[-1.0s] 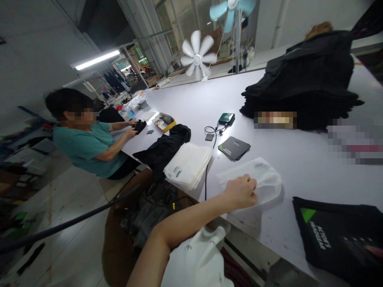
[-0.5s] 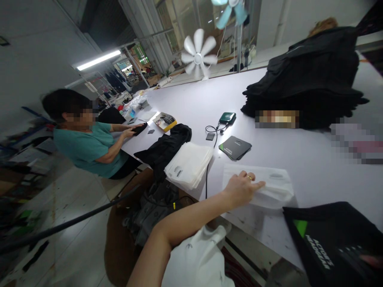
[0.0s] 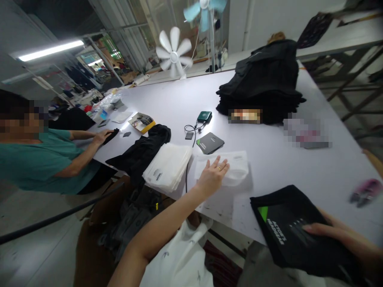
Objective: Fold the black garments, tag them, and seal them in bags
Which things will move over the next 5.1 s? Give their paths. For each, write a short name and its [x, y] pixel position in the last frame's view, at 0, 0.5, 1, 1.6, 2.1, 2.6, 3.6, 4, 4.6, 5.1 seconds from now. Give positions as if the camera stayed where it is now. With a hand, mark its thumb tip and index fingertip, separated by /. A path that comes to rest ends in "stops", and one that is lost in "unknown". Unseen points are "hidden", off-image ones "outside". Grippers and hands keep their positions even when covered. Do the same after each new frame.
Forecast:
frosted plastic zip bag: [227, 168] [227, 169] [221, 172] [220, 173] [219, 174] [222, 173] [236, 174] [227, 189] [217, 193] [277, 154]
folded black garment with label card: hidden [269, 212] [257, 203] [258, 191] [256, 191] [259, 190] [269, 189] [256, 195] [243, 205] [287, 177]
left hand: [222, 175]/[230, 166] [234, 182]/[239, 173] [237, 177]/[236, 170] [230, 191]/[235, 174] [231, 200]/[232, 173] [233, 191]/[241, 173] [246, 205]/[254, 192] [248, 167]/[242, 168] [263, 187]/[258, 182] [243, 177]/[244, 190]

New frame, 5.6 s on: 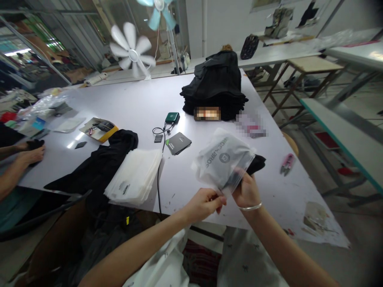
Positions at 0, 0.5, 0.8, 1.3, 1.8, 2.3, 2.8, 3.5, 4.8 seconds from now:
frosted plastic zip bag: [224, 159] [213, 206] [208, 216] [208, 223] [209, 220] [212, 196] [214, 204] [217, 211] [218, 217]
folded black garment with label card: [236, 163] [224, 195] [220, 209] [213, 220] [212, 217] [212, 193] [214, 201] [217, 207] [218, 216]
left hand: [224, 195]/[223, 205] [217, 178]/[216, 167] [216, 177]/[217, 182] [220, 186]/[223, 189] [213, 183]/[215, 192] [196, 166]/[202, 171] [198, 170]/[206, 174] [207, 176]/[213, 181] [216, 190]/[217, 192]
right hand: [232, 167]/[236, 160] [226, 207]/[222, 195] [221, 223]/[216, 217] [218, 229]/[206, 220] [220, 230]/[203, 200] [225, 185]/[219, 180] [219, 187]/[218, 184] [213, 188]/[214, 188] [219, 192]/[225, 200]

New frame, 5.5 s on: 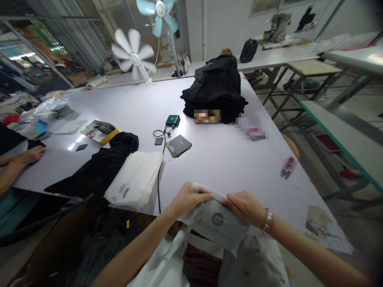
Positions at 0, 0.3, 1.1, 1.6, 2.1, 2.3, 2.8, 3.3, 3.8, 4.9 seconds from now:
frosted plastic zip bag: [215, 221] [214, 220] [214, 214] [214, 215] [213, 216] [212, 215] [211, 215] [203, 210] [198, 195] [209, 236]
folded black garment with label card: [215, 219] [214, 218] [214, 214] [214, 215] [213, 216] [212, 215] [211, 215] [203, 210] [198, 194] [208, 233]
left hand: [214, 195]/[215, 197] [212, 192]/[212, 195] [201, 176]/[202, 184] [197, 173]/[198, 178] [196, 173]/[198, 179] [196, 172]/[198, 179] [195, 172]/[198, 179] [189, 169]/[192, 175] [174, 162]/[176, 165] [183, 234]/[200, 214]
right hand: [224, 200]/[230, 206] [224, 199]/[226, 205] [211, 183]/[207, 178] [208, 185]/[199, 172] [209, 186]/[207, 185] [210, 188]/[209, 186] [216, 193]/[215, 193] [218, 196]/[215, 195] [221, 204]/[213, 191] [215, 231]/[204, 214]

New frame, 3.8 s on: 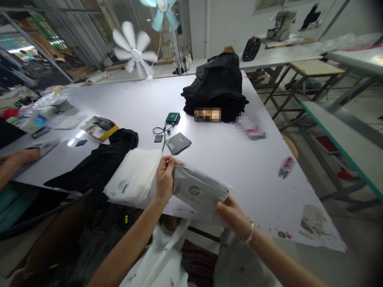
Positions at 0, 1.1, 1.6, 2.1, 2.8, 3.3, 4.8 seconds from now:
frosted plastic zip bag: [196, 192] [205, 231] hidden hidden hidden hidden hidden
folded black garment with label card: [196, 191] [205, 229] hidden hidden hidden hidden hidden
black shorts: [216, 76] [216, 76] [216, 76] [213, 78] [213, 79] [217, 128] [197, 195]
left hand: [173, 158]/[175, 162] [179, 229]/[197, 210] unknown
right hand: [218, 201]/[211, 189] [212, 226]/[202, 210] [211, 157]/[204, 150] [224, 101]/[229, 95] [229, 95]/[229, 92] [229, 148]/[228, 149] [216, 150]/[215, 141]

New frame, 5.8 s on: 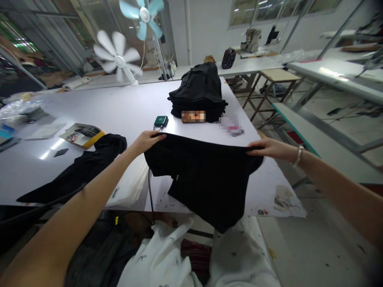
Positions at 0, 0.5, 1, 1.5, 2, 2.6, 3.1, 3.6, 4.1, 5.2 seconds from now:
black shorts: [206, 175] [205, 134] [202, 169] [200, 176] [205, 172] [205, 171] [205, 172] [204, 173] [203, 176] [213, 189]
left hand: [166, 137]/[164, 140] [156, 140]/[155, 145] [194, 172]/[192, 158] [168, 166]/[164, 159] [166, 165]/[166, 166] [167, 162]/[167, 162] [165, 164]/[162, 158] [159, 164]/[160, 154] [196, 200]/[194, 175] [167, 210]/[173, 211]
right hand: [246, 155]/[246, 155] [259, 152]/[250, 150] [205, 158]/[202, 149] [205, 156]/[205, 147] [172, 192]/[172, 187] [166, 192]/[165, 182] [165, 190]/[162, 182] [167, 182]/[165, 176] [200, 182]/[196, 169] [261, 201]/[246, 195]

